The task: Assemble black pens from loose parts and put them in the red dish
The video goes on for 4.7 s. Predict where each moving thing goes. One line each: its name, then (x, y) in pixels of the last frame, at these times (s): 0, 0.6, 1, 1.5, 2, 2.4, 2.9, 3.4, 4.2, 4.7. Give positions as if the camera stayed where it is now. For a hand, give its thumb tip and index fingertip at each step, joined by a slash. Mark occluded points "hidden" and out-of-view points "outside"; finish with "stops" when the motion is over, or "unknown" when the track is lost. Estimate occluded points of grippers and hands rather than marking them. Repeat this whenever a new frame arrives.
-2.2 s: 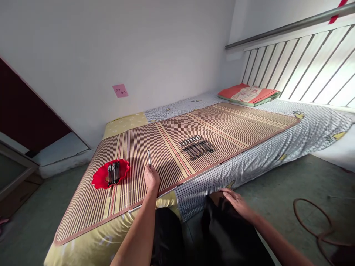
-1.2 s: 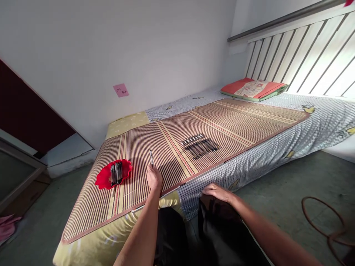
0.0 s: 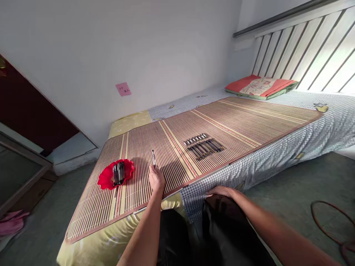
clear pen cap with black clip: (153, 154) (153, 155) (154, 155) (153, 155) (153, 155) (152, 154) (154, 154) (154, 155) (155, 157) (144, 155)
left hand: (155, 167)/(158, 168) (156, 167)/(157, 167) (156, 168)/(157, 167) (155, 168)/(157, 167) (155, 167)/(157, 167) (155, 167)/(157, 167) (155, 167)/(158, 167) (155, 167)/(157, 167) (155, 168)/(159, 169) (148, 161)/(154, 162)

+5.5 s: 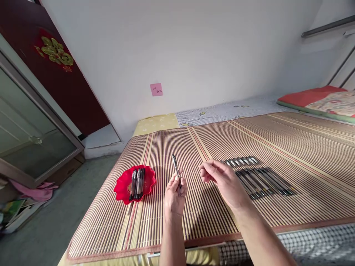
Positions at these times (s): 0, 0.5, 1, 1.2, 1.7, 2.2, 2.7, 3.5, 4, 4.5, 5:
black pen: (177, 171) (190, 176) (206, 184) (210, 186) (209, 191) (203, 188) (203, 188) (205, 191) (206, 187) (204, 186) (190, 183)
clear pen cap with black clip: (175, 160) (188, 162) (209, 168) (225, 161) (225, 159) (208, 176) (205, 184) (212, 187) stops
left hand: (181, 175)/(182, 170) (193, 180)/(192, 178) (209, 184)/(211, 187) (213, 187)/(216, 191) (211, 185)/(217, 191) (205, 184)/(206, 184) (205, 183)/(206, 181) (207, 183)/(208, 182) (208, 184)/(208, 182) (206, 184)/(204, 180) (193, 179)/(190, 177)
right hand: (204, 163)/(200, 169) (210, 159)/(204, 163) (209, 161)/(206, 169) (225, 154)/(220, 159) (227, 155)/(224, 154) (203, 171)/(205, 173) (201, 184)/(205, 188) (203, 174)/(199, 178) (203, 173)/(202, 178) (202, 173)/(200, 175) (211, 162)/(209, 167)

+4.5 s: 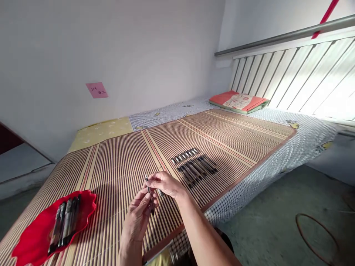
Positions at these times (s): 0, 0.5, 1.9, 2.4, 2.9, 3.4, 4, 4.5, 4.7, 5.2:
black pen: (150, 197) (137, 198) (141, 199) (146, 198) (146, 199) (141, 200) (138, 200) (139, 199) (138, 200) (141, 198)
clear pen cap with black clip: (160, 193) (160, 193) (154, 178) (163, 167) (158, 171) (147, 187) (142, 187) (145, 187) stops
left hand: (151, 194)/(151, 188) (138, 193)/(138, 191) (141, 195)/(139, 192) (148, 195)/(147, 193) (145, 194)/(147, 193) (146, 193)/(144, 195) (140, 192)/(142, 195) (142, 193)/(143, 198) (142, 193)/(143, 196) (146, 194)/(146, 194)
right hand: (145, 184)/(147, 186) (157, 168)/(158, 172) (151, 178)/(155, 175) (163, 163)/(166, 164) (158, 167)/(160, 166) (145, 183)/(150, 181) (146, 185)/(143, 182) (144, 190)/(142, 187) (144, 189)/(142, 187) (147, 188)/(145, 184)

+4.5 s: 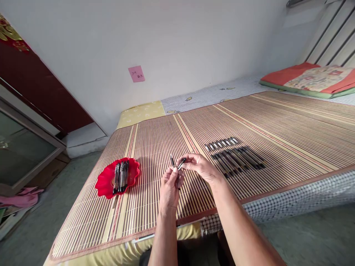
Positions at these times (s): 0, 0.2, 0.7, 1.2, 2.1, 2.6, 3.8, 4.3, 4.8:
black pen: (175, 172) (175, 173) (177, 172) (179, 172) (177, 181) (195, 151) (162, 181) (163, 180) (164, 178)
left hand: (179, 167)/(178, 172) (179, 168)/(178, 171) (182, 169)/(180, 169) (182, 169)/(182, 172) (179, 168)/(181, 173) (144, 167)/(162, 160) (129, 173)/(152, 157) stops
right hand: (180, 166)/(177, 163) (181, 165)/(177, 163) (182, 164)/(180, 161) (181, 163)/(182, 163) (182, 165)/(171, 164) (179, 155)/(177, 157) (148, 190)/(147, 190) (151, 190)/(149, 191) (152, 187)/(149, 187)

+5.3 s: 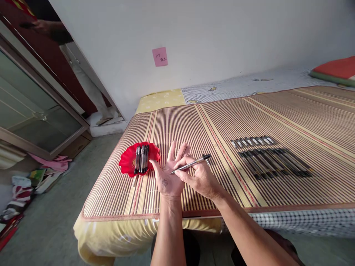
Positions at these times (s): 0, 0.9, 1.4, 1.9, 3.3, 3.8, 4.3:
black pen: (190, 165) (194, 165) (191, 172) (184, 164) (186, 152) stops
clear pen cap with black clip: (208, 163) (208, 163) (208, 163) hidden (213, 140) (211, 141) (202, 146)
left hand: (155, 156)/(176, 142) (197, 159)/(188, 161) (189, 159)/(185, 165) (183, 159)/(182, 163) (177, 155)/(175, 158) (179, 154)/(176, 158) (184, 156)/(181, 158)
right hand: (176, 171)/(175, 170) (193, 176)/(201, 180) unknown

